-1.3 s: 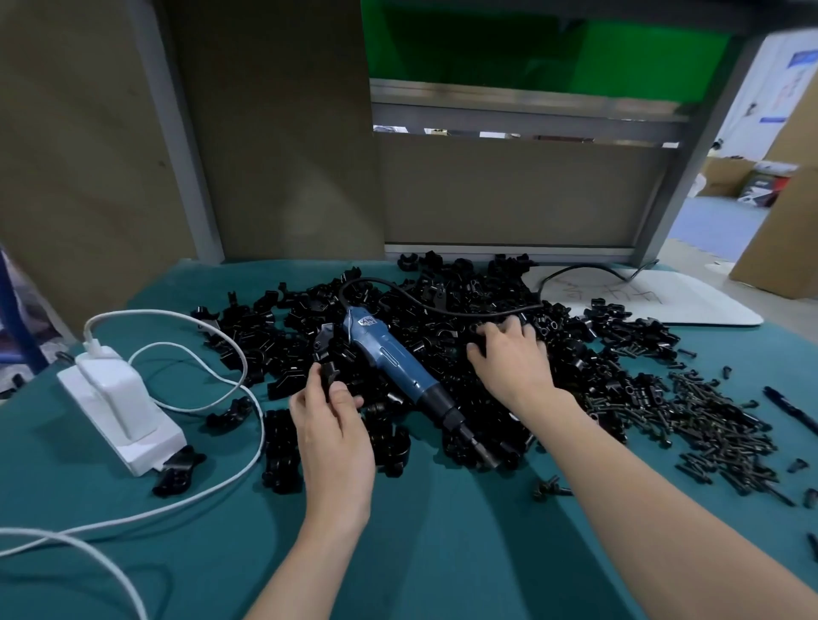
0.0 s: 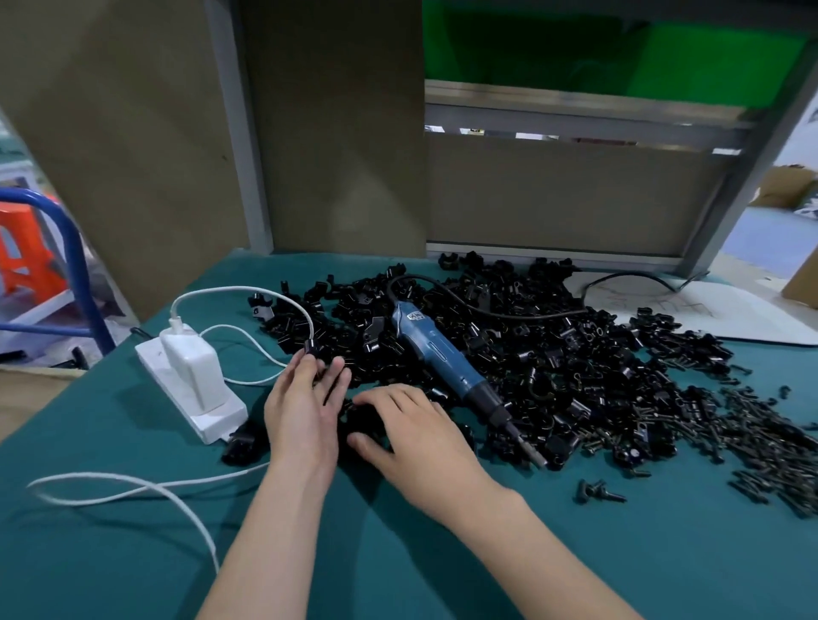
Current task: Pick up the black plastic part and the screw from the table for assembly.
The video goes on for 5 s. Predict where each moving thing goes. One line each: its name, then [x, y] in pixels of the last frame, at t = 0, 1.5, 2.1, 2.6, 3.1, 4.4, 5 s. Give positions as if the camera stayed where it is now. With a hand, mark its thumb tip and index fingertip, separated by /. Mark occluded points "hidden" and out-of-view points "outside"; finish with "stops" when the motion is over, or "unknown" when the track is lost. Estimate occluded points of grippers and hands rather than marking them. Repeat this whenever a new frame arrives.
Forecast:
black plastic clamp half: [313, 362] [304, 353] [427, 358] [554, 432] [569, 461] [642, 416] [712, 416]
black plastic clamp base: hidden [385, 405] [609, 473] [592, 461] [589, 469] [656, 426] [725, 430]
left hand: [315, 360]/[312, 355] [300, 362]/[297, 349] [430, 366]/[423, 332] [549, 456]/[551, 413] [560, 459]/[575, 436] [564, 463]/[570, 419] [595, 494]/[597, 465]
right hand: [350, 431]/[355, 393] [380, 407]/[388, 384] [610, 452]/[562, 433] [600, 449]/[567, 431] [596, 451]/[562, 432] [667, 408]/[617, 403] [751, 410]/[695, 392]

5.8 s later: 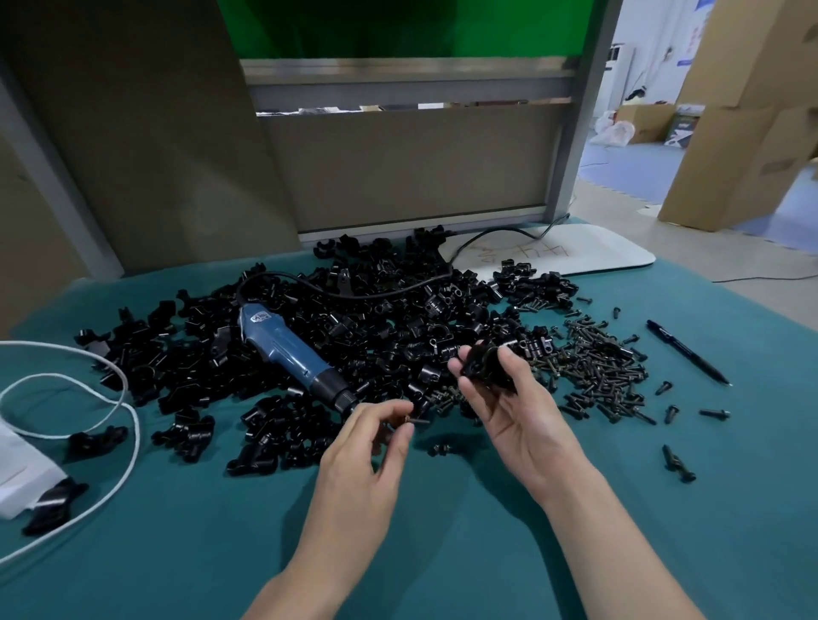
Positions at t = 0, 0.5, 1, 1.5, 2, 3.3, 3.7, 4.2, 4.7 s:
black plastic clamp half: [483, 364] [423, 409] [410, 432] [407, 435] [408, 436] [409, 439] [517, 366] [539, 374] [514, 370]
black plastic clamp base: [496, 371] [437, 416] [433, 436] [432, 436] [433, 437] [433, 440] [527, 373] [548, 383] [525, 377]
dark metal screw: [415, 421] [388, 404] [392, 411] [387, 419] hidden hidden hidden hidden hidden
left hand: [411, 427]/[418, 411] [382, 409]/[380, 395] [390, 417]/[391, 408] [379, 411]/[391, 415] [387, 415]/[396, 426] [385, 416]/[397, 426] [408, 437]/[415, 416] [459, 442]/[452, 428] [454, 438]/[450, 430]
right hand: [497, 347]/[461, 351] [431, 382]/[410, 377] [411, 419]/[396, 400] [404, 422]/[391, 405] [405, 423]/[392, 410] [405, 428]/[391, 413] [530, 351]/[508, 350] [551, 357]/[528, 356] [521, 356]/[498, 357]

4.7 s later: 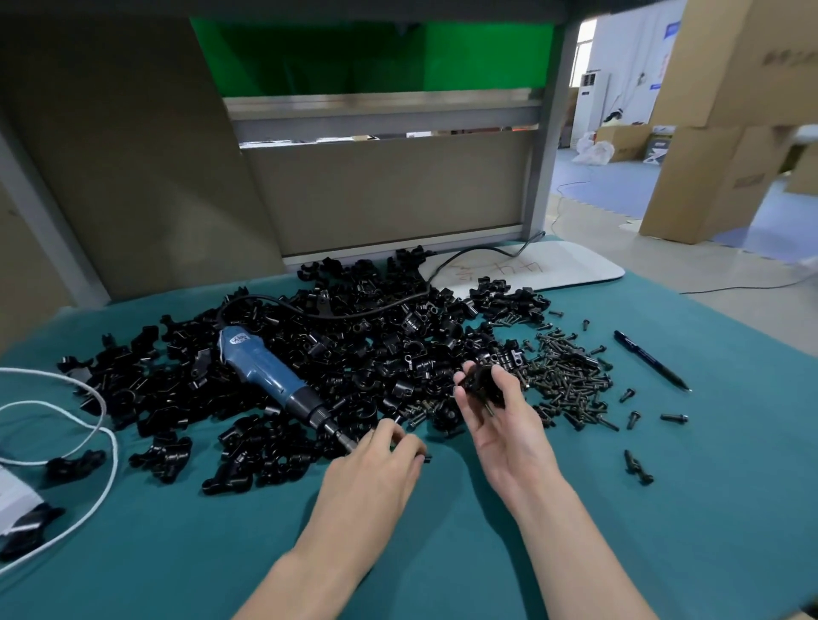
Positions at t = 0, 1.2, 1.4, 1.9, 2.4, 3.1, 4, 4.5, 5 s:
black plastic clamp half: [481, 382] [411, 410] [407, 413] stops
black plastic clamp base: [491, 389] [422, 416] [418, 422] stops
dark metal screw: hidden [382, 407] [393, 421] [394, 422] [394, 418] [395, 426] stops
left hand: [423, 450]/[421, 442] [391, 423]/[395, 415] [396, 426]/[400, 427] [393, 426]/[398, 423] [394, 423]/[396, 415] [397, 429]/[397, 420] [396, 426]/[394, 438] stops
right hand: [487, 368]/[465, 370] [416, 389]/[393, 394] [410, 394]/[387, 401] [415, 393]/[393, 399] [411, 393]/[390, 398] stops

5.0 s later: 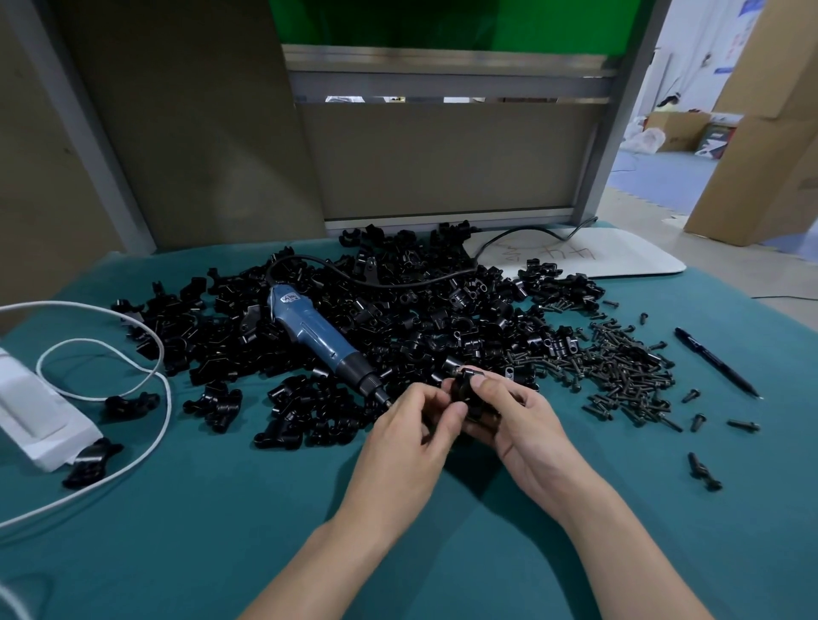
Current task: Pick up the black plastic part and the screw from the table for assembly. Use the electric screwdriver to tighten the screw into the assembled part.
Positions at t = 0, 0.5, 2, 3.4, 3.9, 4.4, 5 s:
blue electric screwdriver: [326, 341] [326, 341] [370, 294] [362, 316] [363, 316] [349, 334] [313, 321]
black plastic clamp half: [468, 394] [467, 393] [499, 370] [494, 377] [496, 375] [483, 364] [511, 359]
black plastic clamp base: [479, 404] [479, 404] [509, 380] [505, 386] [507, 381] [503, 376] [530, 372]
left hand: [461, 405]/[453, 408] [454, 408]/[454, 407] [379, 255]/[377, 271] [370, 286]/[367, 297] [375, 289]/[370, 300] [347, 304]/[343, 313] [315, 288]/[311, 298]
right hand: [467, 371]/[448, 373] [473, 374]/[450, 371] [509, 355]/[489, 355] [497, 362]/[485, 359] [505, 361]/[489, 357] [472, 360]/[470, 340] [502, 359]/[501, 335]

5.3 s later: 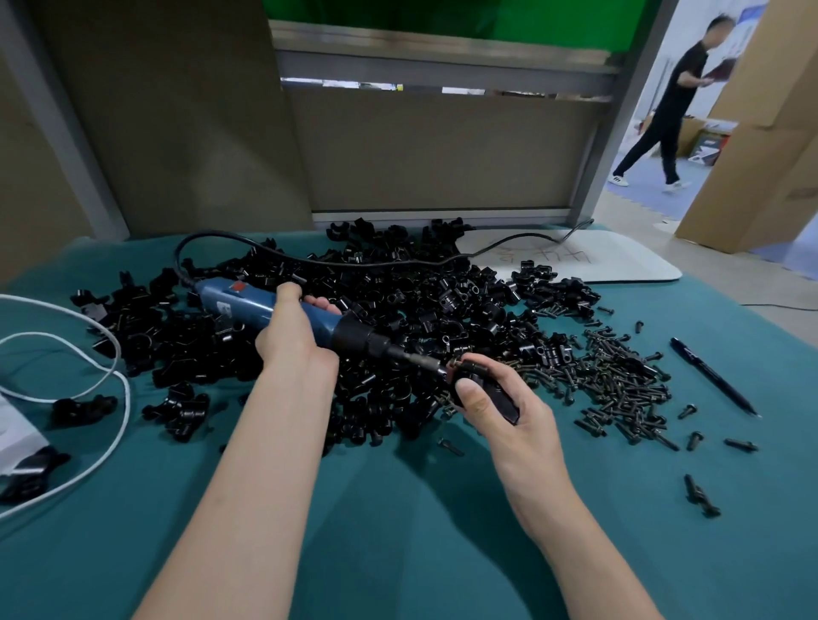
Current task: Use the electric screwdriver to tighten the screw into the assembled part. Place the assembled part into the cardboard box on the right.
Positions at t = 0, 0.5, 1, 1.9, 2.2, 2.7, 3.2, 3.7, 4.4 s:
blue electric screwdriver: [312, 323] [317, 324] [319, 325] [326, 340] [324, 337] [308, 339] [307, 346] stops
black plastic clamp half: [470, 382] [464, 387] [466, 386] [465, 388] [453, 395] [484, 410] [540, 448] outside hidden
black plastic clamp base: [493, 396] [488, 399] [489, 399] [485, 402] [474, 407] [497, 418] [554, 466] outside hidden
left hand: [312, 286]/[306, 298] [319, 289]/[314, 300] [321, 290]/[318, 300] [322, 308]/[315, 315] [304, 297]/[297, 310] [297, 301]/[288, 303] [554, 450]/[540, 424] outside [435, 455]/[402, 410]
right hand: [461, 386]/[459, 361] [456, 389]/[452, 362] [458, 383]/[453, 359] [446, 395]/[449, 368] [439, 400]/[438, 369] [511, 375]/[477, 377] [561, 447]/[529, 422] outside [504, 415]/[520, 378]

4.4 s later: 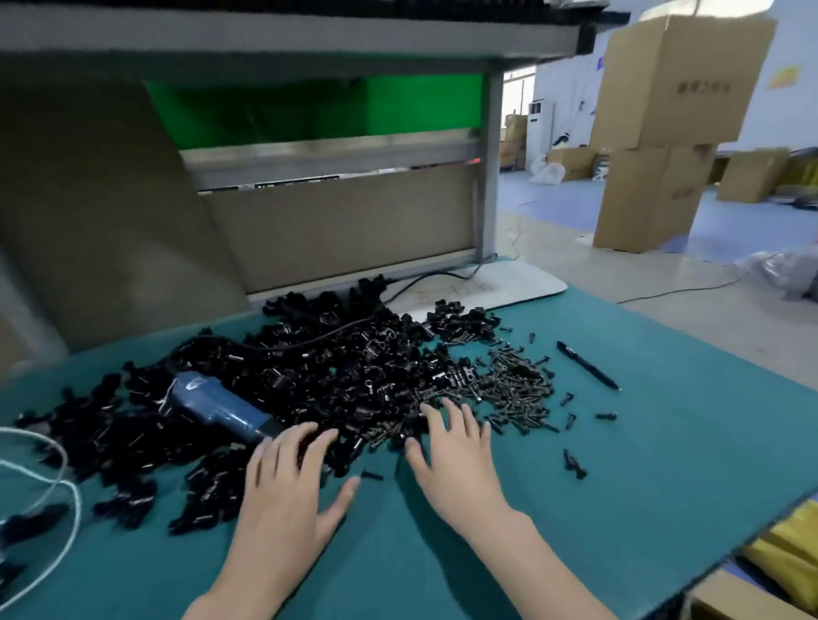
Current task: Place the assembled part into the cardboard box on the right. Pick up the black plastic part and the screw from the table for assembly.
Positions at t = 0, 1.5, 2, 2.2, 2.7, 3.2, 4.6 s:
black plastic clamp piece: hidden [309, 425] [247, 421] [221, 417] [215, 415] [222, 415] [215, 411]
black plastic clamp piece: hidden hidden hidden hidden hidden [230, 369] [308, 344]
left hand: [351, 478]/[327, 450] [315, 429]/[309, 405] [258, 415]/[264, 404] [232, 414]/[235, 403] [230, 411]/[229, 395] [236, 413]/[238, 401] [218, 411]/[233, 393]
right hand: [412, 433]/[426, 400] [318, 408]/[306, 407] [330, 378]/[323, 360] [283, 372]/[287, 356] [226, 379]/[231, 352] [226, 378]/[219, 372] [315, 344]/[300, 337]

